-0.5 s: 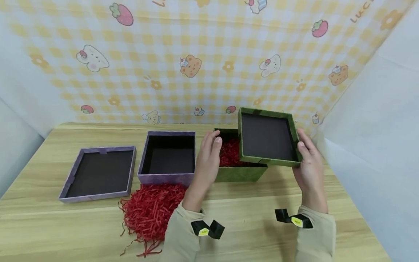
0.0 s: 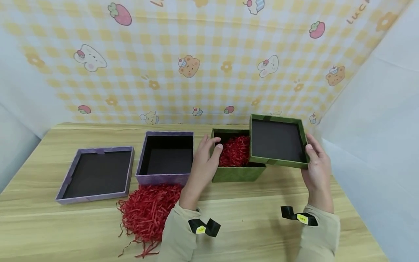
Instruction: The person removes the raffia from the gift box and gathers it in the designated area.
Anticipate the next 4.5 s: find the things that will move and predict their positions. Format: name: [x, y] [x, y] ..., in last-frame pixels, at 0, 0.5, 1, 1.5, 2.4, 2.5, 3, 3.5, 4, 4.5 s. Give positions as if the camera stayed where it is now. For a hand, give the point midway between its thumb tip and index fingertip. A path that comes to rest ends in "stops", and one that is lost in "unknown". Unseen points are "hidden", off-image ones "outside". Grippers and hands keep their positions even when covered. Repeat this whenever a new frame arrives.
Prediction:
green gift box lid with ribbon bow: [278, 141] [287, 145] [281, 150] [270, 157] [269, 157] [269, 157] [268, 150] stops
left hand: [219, 141] [223, 145] [222, 149] unknown
right hand: [308, 137] [321, 143] [314, 150] [300, 157] [296, 156] [295, 155] [300, 153] [278, 133] [234, 133] [232, 138]

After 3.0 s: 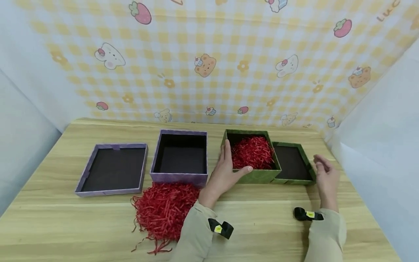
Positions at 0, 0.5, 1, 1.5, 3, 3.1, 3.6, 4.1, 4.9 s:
right hand: [317, 157] [296, 136] [249, 134] [246, 139] unknown

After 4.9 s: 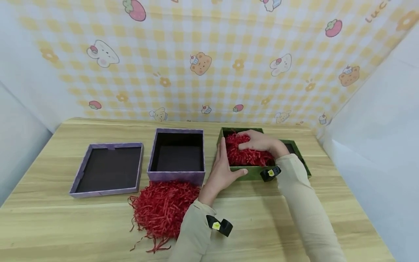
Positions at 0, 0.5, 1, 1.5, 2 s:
bunch of red raffia: [247, 150] [256, 141] [270, 138] [258, 178] [249, 210]
left hand: [233, 153] [233, 150] [230, 145] [178, 189] [161, 195]
right hand: [234, 141] [250, 126] [269, 123] [254, 171] [245, 200]

